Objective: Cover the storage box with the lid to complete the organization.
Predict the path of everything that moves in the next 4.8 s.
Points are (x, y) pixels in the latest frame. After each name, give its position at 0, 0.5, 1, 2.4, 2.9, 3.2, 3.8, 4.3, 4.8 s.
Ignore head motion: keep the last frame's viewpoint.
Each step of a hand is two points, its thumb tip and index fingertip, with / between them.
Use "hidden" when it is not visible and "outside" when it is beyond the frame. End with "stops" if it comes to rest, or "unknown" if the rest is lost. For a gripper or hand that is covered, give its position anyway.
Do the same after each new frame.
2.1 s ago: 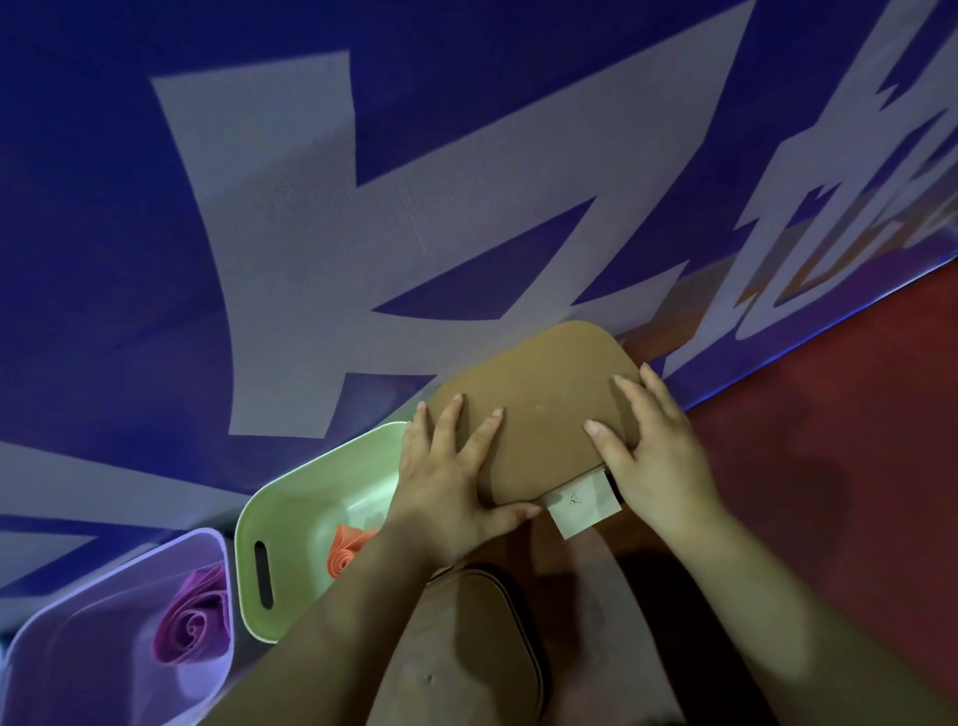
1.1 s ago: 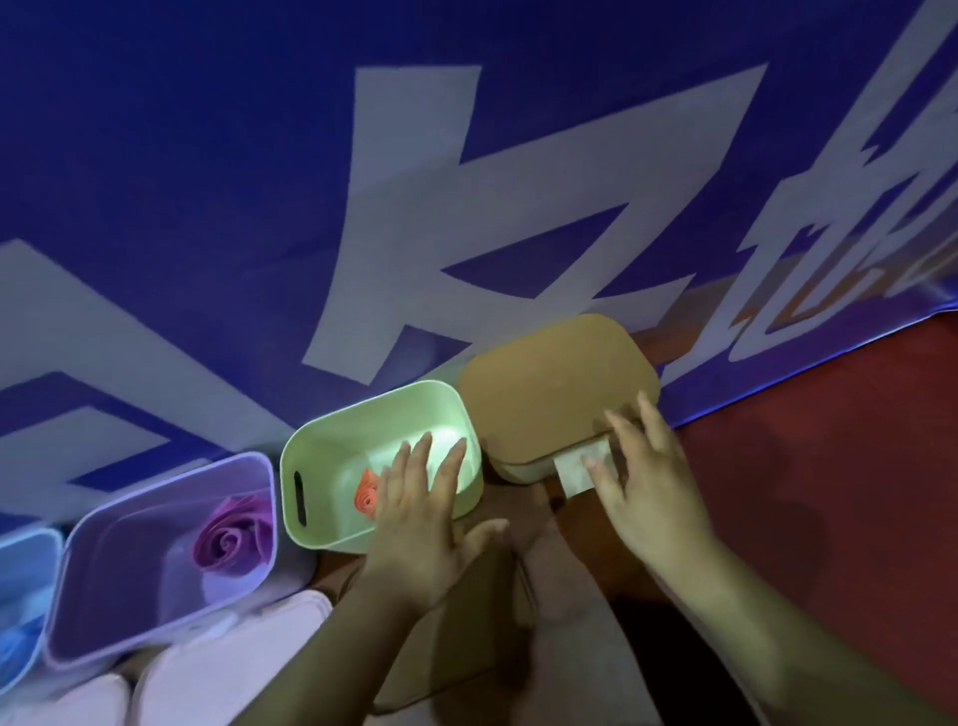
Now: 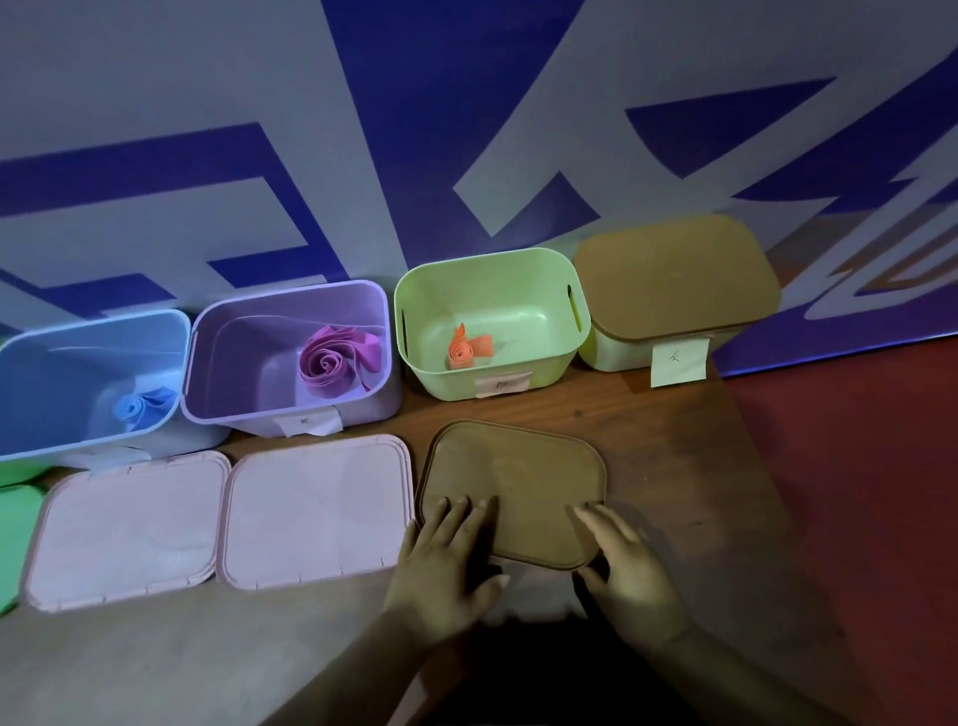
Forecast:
brown lid: (513, 491) (526, 464) (540, 399) (492, 315) stops
pale pink lid: (317, 509) (317, 509) (317, 509) (317, 509) (317, 509) (317, 509) (317, 509) (349, 572) (299, 561)
left hand: (505, 577)/(486, 495) (502, 522)/(466, 443) (526, 500)/(488, 387) (482, 360)/(446, 307) (483, 355)/(455, 287) (483, 355)/(455, 288) (373, 500)/(340, 439) (300, 698)/(268, 626) (169, 678)/(175, 615)
right hand: (585, 571)/(573, 508) (592, 487)/(594, 450) (665, 336)/(665, 319) (534, 357)/(534, 267) (532, 329)/(532, 270) (530, 331)/(532, 272) (479, 465)/(486, 419) (399, 598)/(407, 548) (330, 620)/(336, 561)

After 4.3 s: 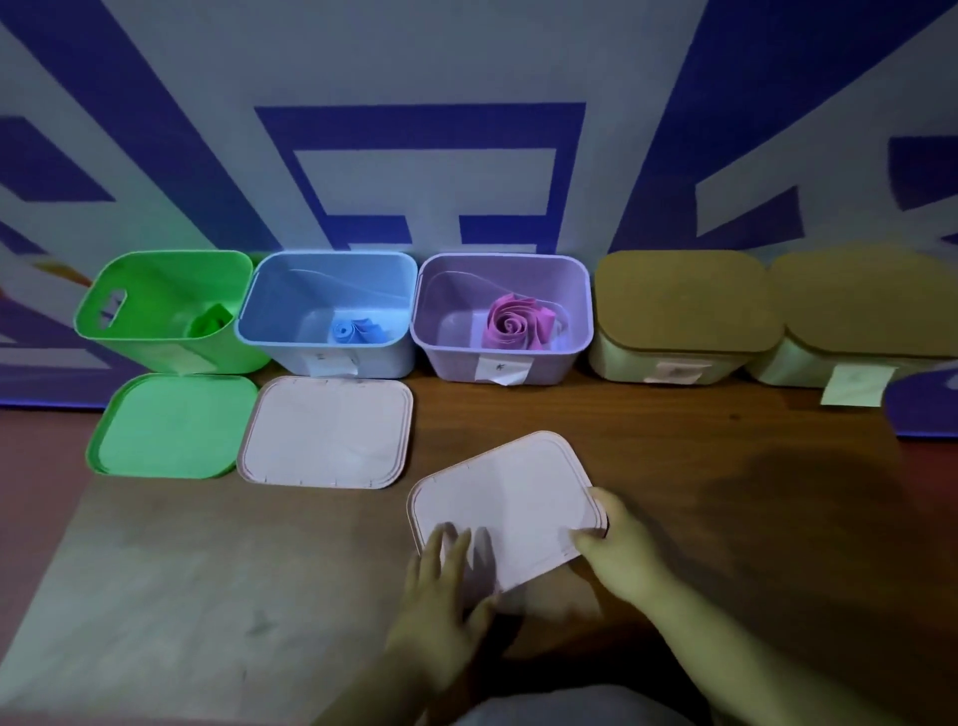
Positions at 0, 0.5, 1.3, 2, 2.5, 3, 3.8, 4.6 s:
pale pink lid: (506, 512) (487, 484) (495, 429) (503, 302) (510, 311) (512, 312) (505, 305) (502, 304)
left hand: (497, 593)/(475, 526) (427, 536)/(411, 495) (434, 418)/(386, 334) (477, 344)/(457, 286) (483, 348)/(469, 290) (483, 346)/(468, 296) (479, 329)/(454, 284) (480, 330)/(444, 281)
right hand: (575, 536)/(579, 497) (554, 525)/(563, 478) (589, 367)/(604, 343) (547, 297)/(560, 257) (545, 312)/(564, 280) (544, 317)/(565, 280) (532, 312)/(555, 276) (529, 315)/(550, 278)

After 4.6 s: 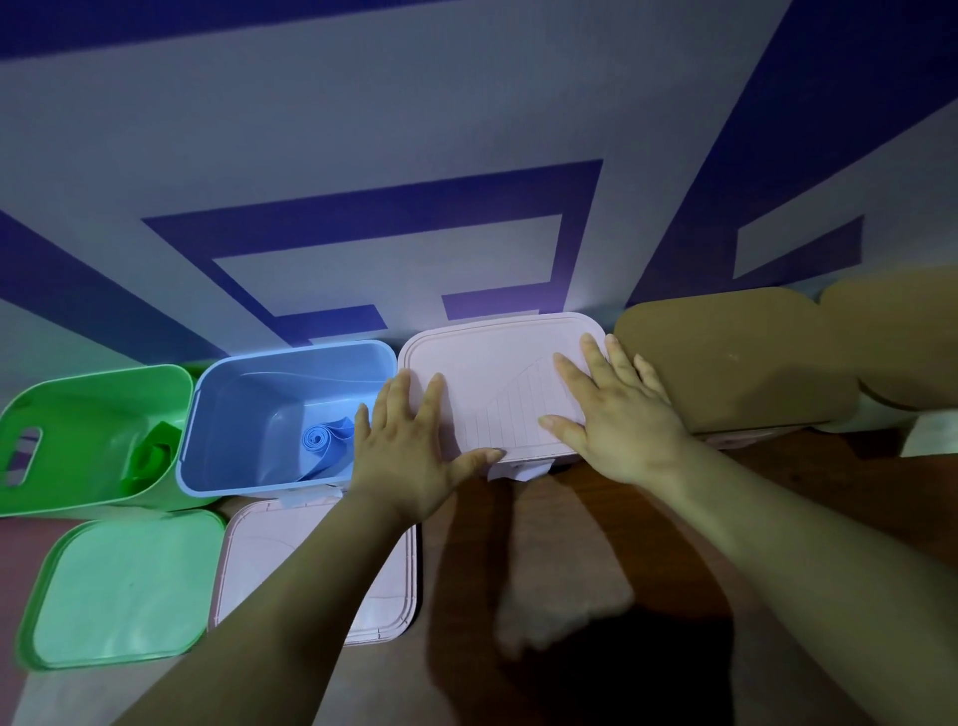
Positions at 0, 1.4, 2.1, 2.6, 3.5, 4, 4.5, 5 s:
pale pink lid: (311, 572) (311, 572) (315, 570) (305, 591) (273, 665) (269, 517) (279, 423) (297, 413)
left hand: (489, 445)/(433, 375) (347, 709)/(297, 623) (281, 691)/(289, 604) (265, 717)/(263, 620) (192, 674)/(142, 572) (182, 653)/(155, 516) (239, 517)/(195, 421) (249, 485)/(223, 408)
right hand: (548, 414)/(561, 352) (471, 638)/(475, 548) (350, 670)/(387, 579) (374, 678)/(378, 609) (309, 570)/(333, 524) (360, 431)/(400, 410) (310, 439)/(328, 355) (321, 419)/(350, 360)

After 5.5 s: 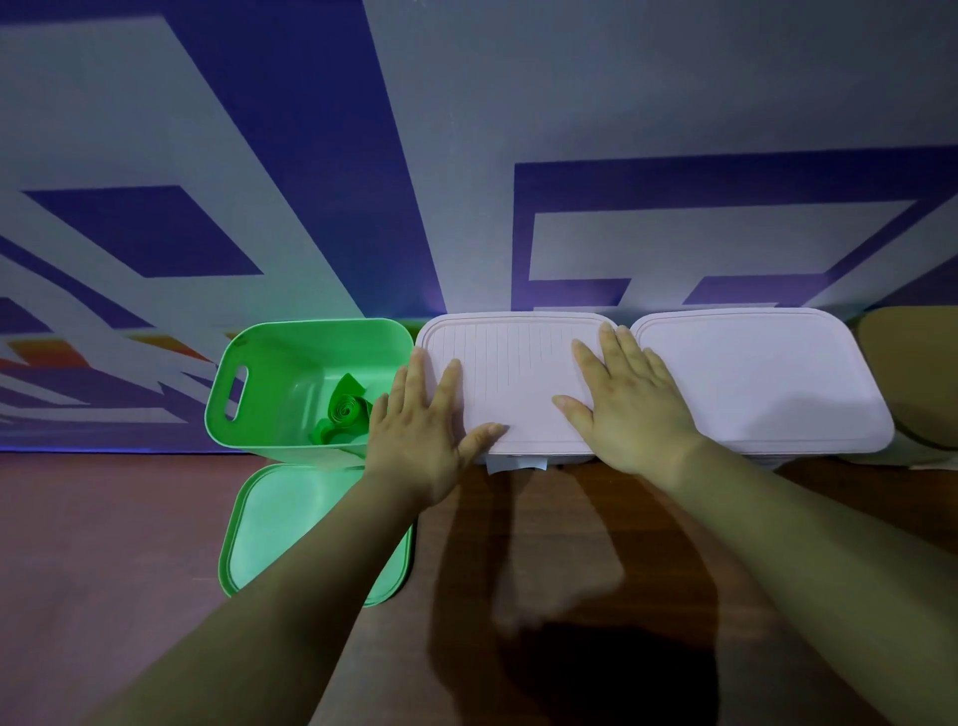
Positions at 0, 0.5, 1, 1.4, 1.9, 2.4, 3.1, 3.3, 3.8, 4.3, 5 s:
green lid: (311, 533) (311, 533) (311, 533) (318, 535) (370, 552) (463, 694) (402, 657) (304, 580) (259, 406) (306, 383) (305, 384)
left hand: (494, 419)/(449, 358) (488, 424)/(447, 356) (331, 586)/(293, 521) (305, 595)/(262, 538) (345, 630)/(311, 576) (383, 692)/(323, 589) outside/(308, 666) outside/(229, 555) (219, 489)/(214, 385) (282, 452)/(269, 366) (281, 421)/(269, 356)
right hand: (563, 391)/(583, 335) (564, 389)/(581, 332) (438, 568)/(443, 506) (382, 609)/(387, 531) (435, 620)/(453, 542) (527, 599)/(541, 550) (487, 574)/(521, 509) (354, 667)/(400, 466) (284, 494)/(319, 361) (335, 453)/(360, 344) (331, 449)/(360, 348)

